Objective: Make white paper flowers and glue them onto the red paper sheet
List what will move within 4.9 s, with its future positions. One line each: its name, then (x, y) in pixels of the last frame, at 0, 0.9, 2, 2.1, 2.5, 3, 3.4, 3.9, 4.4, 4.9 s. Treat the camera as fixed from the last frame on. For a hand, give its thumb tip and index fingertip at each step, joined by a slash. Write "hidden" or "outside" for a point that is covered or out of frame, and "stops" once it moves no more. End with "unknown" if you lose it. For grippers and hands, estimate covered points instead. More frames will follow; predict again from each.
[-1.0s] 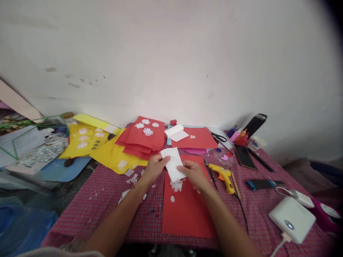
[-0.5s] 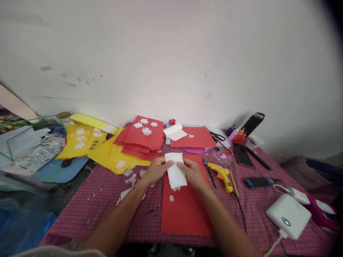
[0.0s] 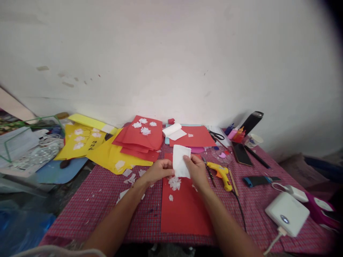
folded white tissue sheet: (181, 161) (183, 158) (175, 163) (175, 163) (175, 162) (174, 170) (173, 169) (173, 167) (174, 165) (175, 163)
left hand: (177, 171)/(175, 170) (177, 175)/(177, 168) (172, 162)/(174, 159) (172, 162)/(173, 158) (172, 161)/(174, 158) (168, 163)/(171, 163) (167, 163)/(170, 162) (172, 163)/(171, 157) (172, 162)/(171, 154) (173, 163)/(174, 163)
right hand: (185, 157)/(184, 163) (188, 155)/(185, 158) (179, 162)/(176, 157) (179, 163)/(176, 157) (179, 163)/(176, 160) (180, 165)/(178, 164) (180, 165)/(178, 165) (184, 158)/(179, 155) (177, 163)/(178, 166) (177, 164)/(175, 162)

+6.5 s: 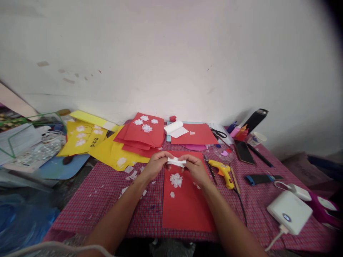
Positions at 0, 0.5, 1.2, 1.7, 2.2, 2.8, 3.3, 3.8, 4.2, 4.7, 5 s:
left hand: (169, 159)/(172, 159) (170, 158)/(172, 158) (166, 151)/(166, 157) (172, 160)/(174, 152) (171, 164)/(174, 152) (171, 155)/(171, 155) (175, 158)/(174, 159) (175, 160)/(175, 160) (173, 159)/(173, 155) stops
right hand: (183, 162)/(180, 161) (185, 162)/(179, 162) (181, 161)/(183, 163) (182, 160)/(182, 160) (180, 161)/(179, 160) (180, 160)/(179, 163) (180, 158)/(179, 163) (179, 163)/(178, 164) (180, 159)/(180, 154) (251, 175)/(248, 178) (252, 172)/(250, 175)

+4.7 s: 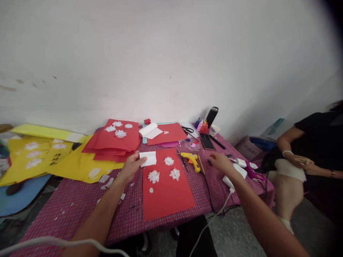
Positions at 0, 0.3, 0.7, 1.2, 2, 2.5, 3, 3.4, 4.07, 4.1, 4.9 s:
folded white tissue sheet: (148, 158) (148, 158) (147, 158) (148, 159) (145, 162) (140, 154) (138, 151) (142, 153) (148, 157) (148, 157) (145, 160)
black-handled scissors: (186, 130) (186, 130) (186, 130) (186, 131) (148, 151) (137, 159) (146, 157) (159, 142) (157, 146) (157, 146) (159, 144)
left hand: (147, 159)/(148, 155) (147, 158)/(147, 155) (146, 157)/(147, 155) (148, 157)/(149, 156) (142, 160)/(143, 156) (140, 153)/(141, 150) (136, 151)/(136, 147) (139, 152)/(140, 150) (146, 157)/(147, 153) (147, 157)/(147, 153) (144, 158)/(144, 157)
right hand: (210, 159)/(209, 161) (212, 156)/(211, 159) (191, 134)/(192, 131) (188, 130)/(190, 128) (162, 149)/(161, 152) (147, 166)/(146, 161) (149, 160)/(148, 153) (155, 151)/(156, 149) (153, 157)/(155, 149) (153, 157)/(155, 150) (154, 154)/(156, 148)

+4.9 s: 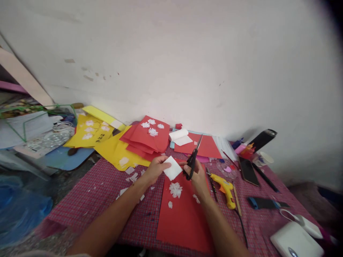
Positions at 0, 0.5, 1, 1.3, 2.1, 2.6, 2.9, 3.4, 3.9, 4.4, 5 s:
folded white tissue sheet: (173, 168) (169, 164) (166, 161) (166, 161) (169, 161) (174, 171) (175, 172) (176, 171) (178, 168) (176, 164) (171, 158)
black-handled scissors: (193, 156) (189, 157) (187, 158) (188, 158) (188, 158) (188, 161) (187, 162) (190, 161) (191, 162) (194, 158) (194, 159)
left hand: (172, 165)/(172, 164) (170, 159)/(168, 156) (166, 155)/(167, 154) (165, 155)/(167, 154) (170, 160)/(166, 150) (176, 172)/(178, 160) (176, 172)/(178, 160) (178, 172)/(177, 162) (177, 172)/(178, 167) (171, 165)/(174, 163) (170, 160)/(170, 157)
right hand: (185, 165)/(187, 159) (185, 166)/(183, 161) (185, 166)/(182, 161) (184, 165)/(181, 162) (183, 166)/(183, 161) (180, 173)/(184, 160) (180, 173)/(183, 160) (181, 172)/(186, 159) (182, 172)/(188, 159) (184, 168)/(189, 160) (184, 170)/(188, 160)

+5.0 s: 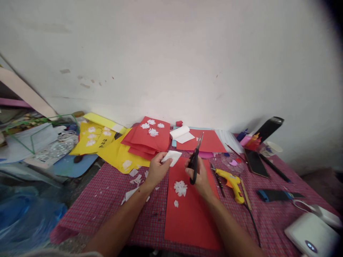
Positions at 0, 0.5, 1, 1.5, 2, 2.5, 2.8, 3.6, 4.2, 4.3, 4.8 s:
folded white tissue sheet: (172, 157) (160, 150) (160, 149) (160, 150) (164, 150) (165, 151) (165, 150) (164, 150) (166, 150) stops
black-handled scissors: (196, 156) (177, 167) (174, 173) (174, 171) (177, 166) (178, 162) (178, 162) (176, 163) (179, 162) stops
left hand: (172, 160)/(171, 156) (160, 151)/(159, 151) (160, 151)/(160, 150) (161, 151)/(160, 150) (166, 153)/(166, 150) (168, 155)/(167, 149) (168, 155)/(166, 148) (168, 154)/(166, 148) (171, 155)/(168, 148) (171, 155)/(168, 148) (172, 156)/(171, 151)
right hand: (187, 168)/(190, 157) (183, 185)/(172, 176) (181, 194)/(169, 183) (181, 191)/(171, 183) (182, 183)/(172, 174) (185, 178)/(174, 173) (184, 176)/(175, 173) (183, 175)/(172, 173) (185, 171)/(176, 174) (184, 171)/(175, 174) (185, 170)/(173, 172)

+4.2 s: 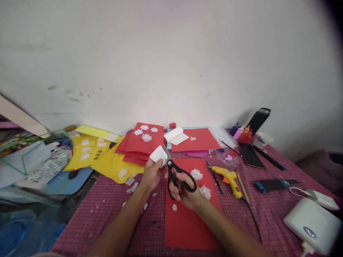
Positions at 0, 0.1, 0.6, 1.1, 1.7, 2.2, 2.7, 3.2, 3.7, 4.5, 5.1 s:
folded white tissue sheet: (159, 155) (158, 155) (160, 156) (160, 157) (160, 157) (160, 156) (161, 158) (166, 168) (171, 182) (175, 170) (171, 166)
black-handled scissors: (171, 165) (171, 165) (171, 165) (171, 164) (171, 164) (172, 163) (182, 156) (189, 156) (180, 160) (190, 155) (184, 159)
left hand: (163, 159)/(161, 152) (163, 159)/(161, 152) (164, 160)/(164, 154) (165, 161)/(164, 153) (164, 160)/(163, 152) (164, 160)/(163, 151) (163, 161)/(162, 157) (168, 169)/(168, 164) (172, 184)/(174, 182) (171, 169)/(171, 161) (167, 163)/(167, 164)
right hand: (177, 174)/(169, 178) (177, 174)/(168, 178) (178, 173)/(167, 176) (179, 171)/(168, 176) (178, 172)/(168, 177) (180, 171)/(171, 176) (184, 165)/(177, 166) (180, 168)/(184, 157) (175, 178)/(177, 162) (181, 168)/(185, 160) (176, 172)/(179, 162)

